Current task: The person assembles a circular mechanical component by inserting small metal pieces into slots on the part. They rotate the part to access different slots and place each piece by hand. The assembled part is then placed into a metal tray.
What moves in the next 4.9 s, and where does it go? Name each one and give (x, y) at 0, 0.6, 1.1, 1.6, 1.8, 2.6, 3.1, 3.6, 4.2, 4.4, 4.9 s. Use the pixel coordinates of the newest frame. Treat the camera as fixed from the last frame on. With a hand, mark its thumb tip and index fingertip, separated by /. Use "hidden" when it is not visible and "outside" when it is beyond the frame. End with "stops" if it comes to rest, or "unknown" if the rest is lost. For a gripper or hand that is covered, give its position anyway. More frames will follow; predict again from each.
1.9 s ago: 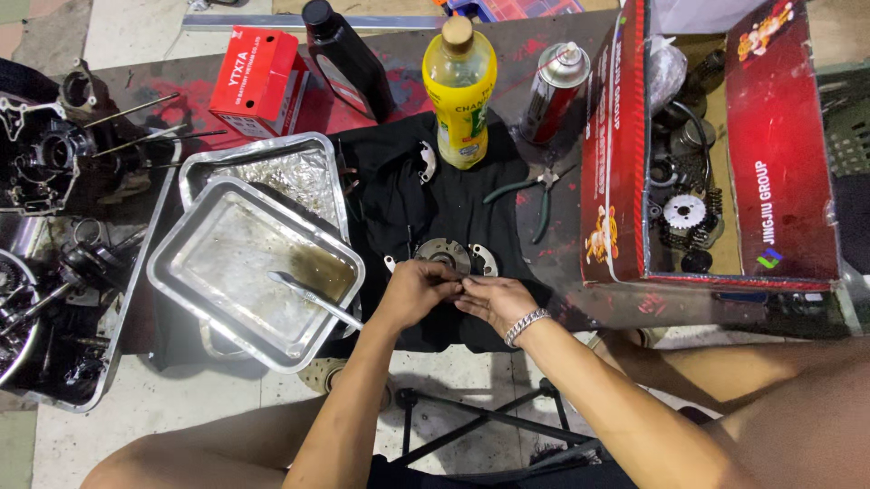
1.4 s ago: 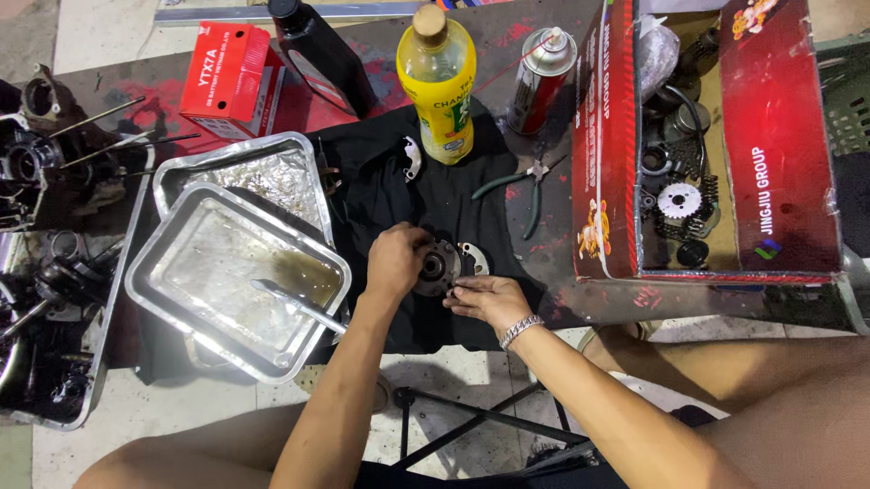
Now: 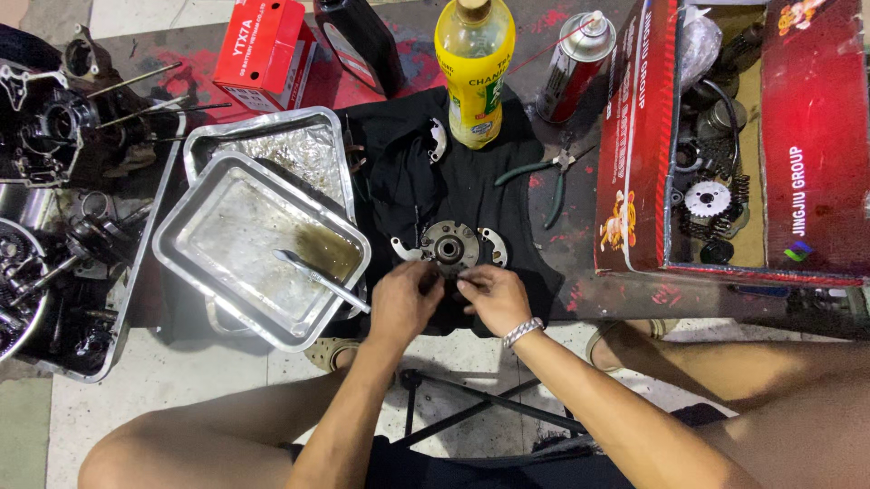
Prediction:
round metal clutch hub plate: (449, 249) (455, 241) (448, 242) (440, 245) (436, 243) (440, 242) (442, 253) (468, 310) (472, 314) (472, 292) (466, 266)
left hand: (440, 286)/(436, 269) (431, 276)/(428, 266) (431, 268)/(426, 260) (430, 264)/(430, 264) (431, 264)/(430, 259) (430, 265)/(433, 259) (445, 263)/(438, 245) (474, 293)/(458, 280) (448, 291)/(458, 283) (447, 287)/(457, 277) (435, 281)/(442, 272)
right hand: (460, 285)/(459, 278) (458, 283)/(459, 274) (478, 264)/(478, 252) (472, 260)/(475, 251) (470, 260)/(475, 251) (469, 259)/(474, 252) (473, 265)/(479, 242) (503, 275)/(492, 267) (515, 289)/(504, 277) (540, 269)/(514, 270) (541, 278)/(524, 273)

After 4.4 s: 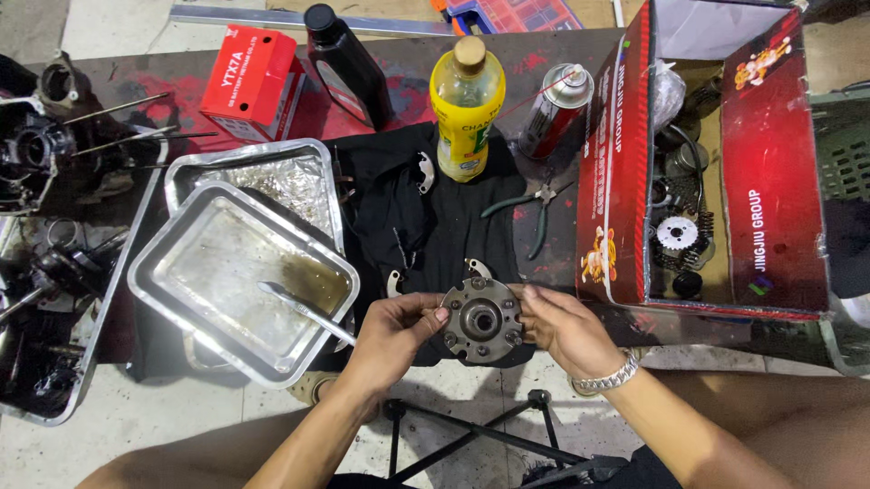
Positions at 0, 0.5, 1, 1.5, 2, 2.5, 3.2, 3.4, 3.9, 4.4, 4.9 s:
round metal clutch hub plate: (481, 321) (464, 305) (482, 322) (519, 328) (526, 322) (510, 331) stops
curved metal clutch shoe: (478, 269) (478, 269) (478, 269) (480, 264) (456, 290) (468, 298) (466, 304) (464, 312) (465, 313) (470, 307) (478, 306)
left hand: (444, 313)/(452, 303) (430, 306)/(436, 297) (454, 329)/(456, 325) (500, 279)/(473, 281) (450, 303)/(456, 296) (464, 306)/(479, 299) (455, 310)/(467, 299) (453, 307)/(471, 292) (459, 313)/(467, 289) (467, 316)/(471, 288) (472, 319)/(475, 287)
right hand: (533, 294)/(507, 294) (532, 302)/(515, 298) (513, 315)/(507, 308) (531, 320)/(526, 301) (531, 321)/(524, 295) (510, 334)/(504, 302) (511, 334)/(504, 302) (511, 333)/(505, 301) (510, 332)/(507, 301) (502, 334)/(505, 301) (501, 333)/(504, 299)

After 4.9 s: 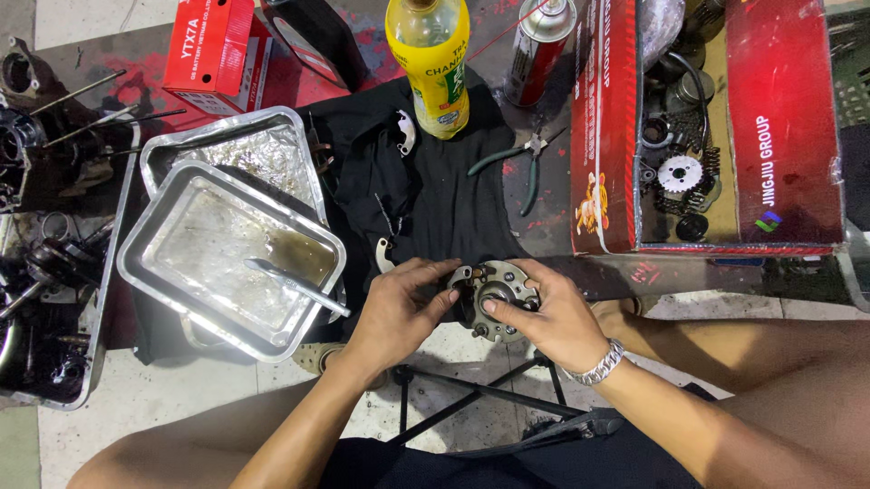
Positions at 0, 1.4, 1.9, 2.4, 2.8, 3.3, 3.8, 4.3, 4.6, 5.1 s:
round metal clutch hub plate: (500, 300) (494, 307) (488, 314) (489, 309) (485, 319) (496, 304) (490, 312) (489, 311) (490, 302) (491, 291)
curved metal clutch shoe: (459, 283) (456, 290) (454, 294) (457, 297) (454, 306) (468, 290) (474, 282) (484, 284) (490, 275) (503, 264)
curved metal clutch shoe: (382, 254) (382, 254) (382, 254) (382, 254) (382, 254) (382, 254) (382, 254) (388, 252) (394, 255) (446, 285)
left hand: (456, 296)/(459, 262) (449, 305)/(456, 272) (453, 309)/(453, 281) (448, 295)/(454, 287) (439, 313)/(461, 313) (454, 295)/(476, 295) (479, 333)/(458, 280) (414, 261)/(386, 255) (402, 272)/(381, 257) (445, 294)/(449, 266)
right hand: (487, 307)/(492, 272) (495, 317)/(490, 278) (489, 319)/(484, 285) (489, 311)/(485, 278) (503, 311)/(481, 281) (512, 298)/(495, 269) (512, 291)/(508, 275) (508, 280)/(497, 275) (512, 277)/(495, 271) (504, 275)/(495, 258)

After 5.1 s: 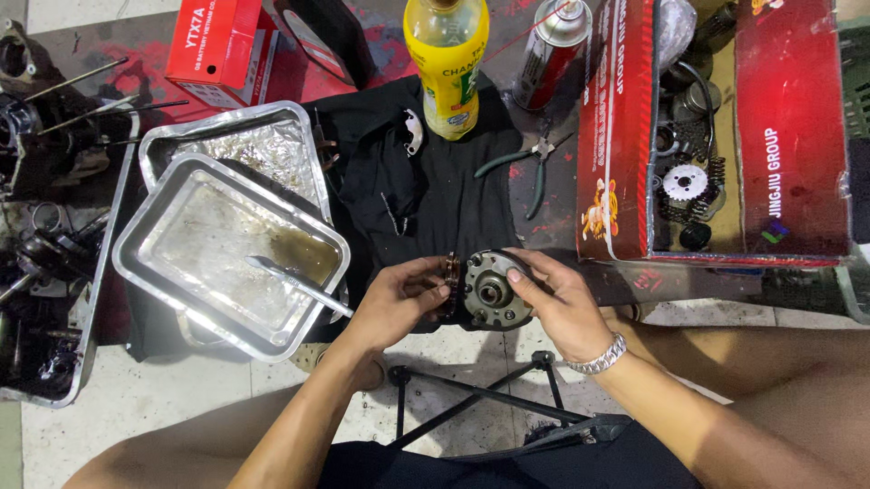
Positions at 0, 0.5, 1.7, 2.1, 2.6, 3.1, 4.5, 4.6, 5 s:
round metal clutch hub plate: (495, 291) (497, 292) (485, 301) (486, 302) (502, 320) (498, 328) (495, 290) stops
curved metal clutch shoe: (508, 264) (508, 266) (500, 277) (500, 278) (526, 286) (523, 293) (517, 304) stops
curved metal clutch shoe: (450, 284) (457, 284) (457, 286) (458, 287) (466, 316) (460, 322) (489, 261) stops
left hand: (448, 293)/(452, 264) (453, 295)/(455, 262) (461, 300)/(440, 280) (463, 307)/(442, 284) (428, 249)/(462, 268) (435, 280)/(477, 288) (380, 223)/(376, 199) (379, 224)/(377, 197) (378, 240)/(368, 209)
right hand: (509, 275)/(499, 257) (507, 280)/(496, 259) (505, 286)/(493, 272) (504, 286)/(495, 269) (513, 281)/(505, 276) (502, 287)/(495, 293) (508, 285)/(509, 279) stops

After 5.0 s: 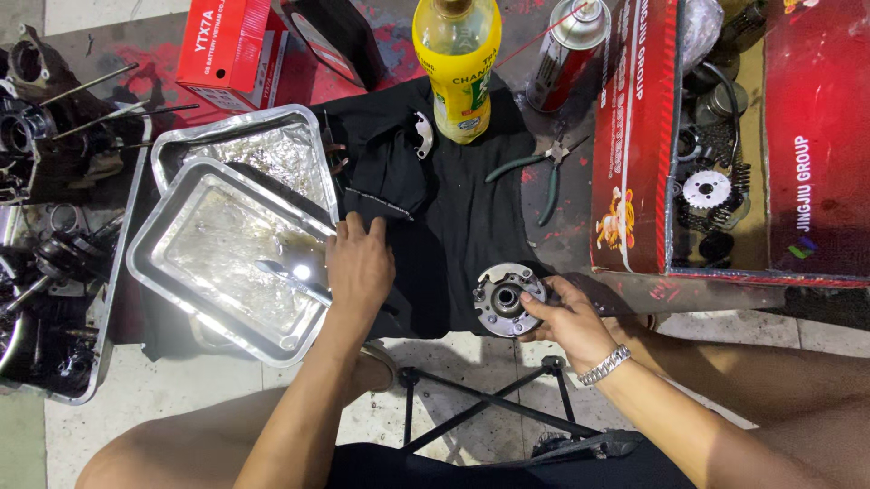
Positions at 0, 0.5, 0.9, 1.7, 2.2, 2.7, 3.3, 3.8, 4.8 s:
round metal clutch hub plate: (508, 299) (510, 282) (518, 276) (500, 292) (502, 290) (502, 290) (497, 295) (492, 302) (491, 302)
curved metal clutch shoe: (530, 316) (528, 305) (537, 300) (523, 323) (524, 320) (523, 322) (515, 325) (510, 332) (506, 334)
curved metal clutch shoe: (506, 272) (511, 253) (522, 244) (507, 257) (508, 255) (509, 256) (503, 262) (500, 269) (501, 271)
curved metal clutch shoe: (424, 134) (428, 128) (431, 216) (454, 307) (455, 309) (448, 307) (457, 311) stops
left hand: (388, 250)/(378, 219) (426, 150)/(420, 143) (428, 197)/(431, 207) (446, 286)/(452, 272) (443, 286)/(450, 268) (434, 279)/(450, 265) (447, 287)/(456, 273) (447, 289)/(454, 280) (457, 307)/(448, 290)
right hand: (524, 295)/(524, 286) (531, 284)/(535, 266) (540, 279)/(532, 271) (527, 302)/(518, 273) (527, 300)/(526, 268) (527, 302)/(520, 273) (512, 308)/(516, 279) (509, 317)/(511, 286) (508, 320)/(515, 282)

